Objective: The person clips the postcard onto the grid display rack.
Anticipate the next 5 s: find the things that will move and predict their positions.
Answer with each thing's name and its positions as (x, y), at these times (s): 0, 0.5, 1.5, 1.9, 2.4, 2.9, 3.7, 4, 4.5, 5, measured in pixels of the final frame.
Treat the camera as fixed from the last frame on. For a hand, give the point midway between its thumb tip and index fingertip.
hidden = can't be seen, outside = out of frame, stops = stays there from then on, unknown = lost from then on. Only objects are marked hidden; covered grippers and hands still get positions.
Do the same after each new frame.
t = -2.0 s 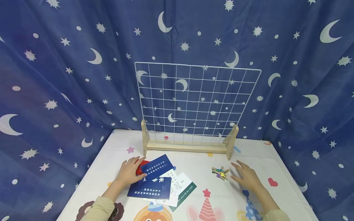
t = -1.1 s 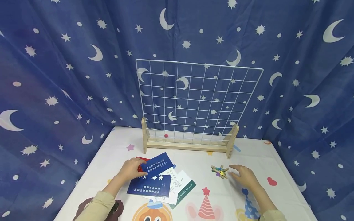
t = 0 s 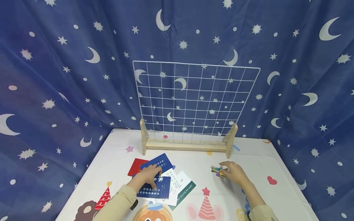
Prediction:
blue postcard with four large characters (保持温柔): (150, 187) (150, 187) (150, 186) (149, 186) (142, 184) (143, 179) (144, 179) (145, 176) (147, 168) (148, 160)
left hand: (158, 182) (158, 183) (158, 180) (155, 178) (153, 171) (153, 165) (145, 168) (145, 165) (146, 160) (145, 152)

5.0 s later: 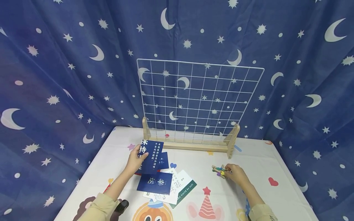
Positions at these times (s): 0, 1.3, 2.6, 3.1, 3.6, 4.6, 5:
blue postcard with four large characters (保持温柔): (149, 158) (150, 134) (150, 129) (150, 126) (151, 123) (153, 116) (153, 115)
wooden clip with red heart: hidden (224, 169) (219, 156) (215, 154) (215, 154) (211, 154) (205, 154)
left hand: (147, 150) (146, 127) (146, 122) (145, 120) (147, 118) (148, 110) (148, 110)
right hand: (224, 172) (225, 175) (220, 160) (218, 156) (216, 153) (211, 155) (205, 155)

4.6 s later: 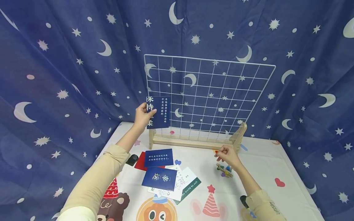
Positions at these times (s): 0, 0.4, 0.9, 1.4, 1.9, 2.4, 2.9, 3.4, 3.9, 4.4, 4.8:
blue postcard with four large characters (保持温柔): (159, 112) (159, 112) (159, 111) (159, 108) (160, 103) (159, 93) (159, 87) stops
wooden clip with red heart: (217, 152) (211, 152) (211, 149) (206, 145) (200, 135) (189, 111) (178, 84) (175, 73) (172, 69) (170, 68) (170, 65)
left hand: (154, 107) (155, 106) (154, 106) (155, 101) (152, 96) (151, 85) (155, 81) (152, 80) stops
right hand: (217, 154) (211, 153) (210, 150) (205, 146) (200, 137) (189, 109) (179, 83) (175, 72) (174, 65) (171, 65) (169, 63)

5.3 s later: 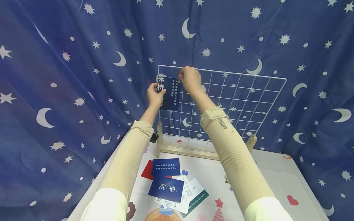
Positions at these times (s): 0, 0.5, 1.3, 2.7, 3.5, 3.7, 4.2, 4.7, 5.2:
left hand: (161, 87) (159, 86) (158, 90) (167, 107) (172, 122) (172, 127) (172, 144) (171, 157) (173, 166)
right hand: (179, 74) (179, 74) (180, 75) (197, 96) (207, 112) (210, 116) (217, 131) (223, 148) (228, 161)

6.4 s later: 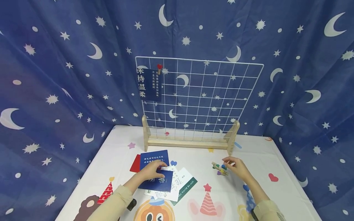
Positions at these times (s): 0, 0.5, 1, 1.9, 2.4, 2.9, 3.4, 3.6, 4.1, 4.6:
blue postcard with two large characters (幸运): (155, 180) (155, 181) (156, 181) (155, 181) (154, 175) (154, 171) (153, 164) (153, 164) (155, 160) (159, 155)
left hand: (165, 173) (164, 177) (163, 177) (160, 175) (158, 166) (157, 160) (154, 157) (154, 156) (155, 151) (158, 147)

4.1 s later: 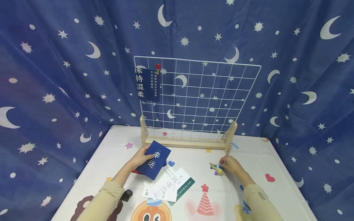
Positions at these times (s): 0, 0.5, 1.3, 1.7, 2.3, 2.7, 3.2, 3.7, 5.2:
blue postcard with two large characters (幸运): (153, 160) (157, 155) (162, 153) (163, 151) (163, 149) (165, 150) (165, 149) (166, 145) (174, 129)
wooden clip with blue decoration: (221, 166) (221, 166) (221, 167) (222, 167) (219, 164) (218, 162) (218, 160) (219, 157) (216, 151)
left hand: (153, 151) (156, 147) (161, 144) (161, 143) (162, 142) (163, 143) (163, 142) (164, 138) (170, 121)
right hand: (220, 164) (220, 166) (221, 168) (221, 168) (218, 164) (218, 162) (217, 161) (218, 158) (216, 151)

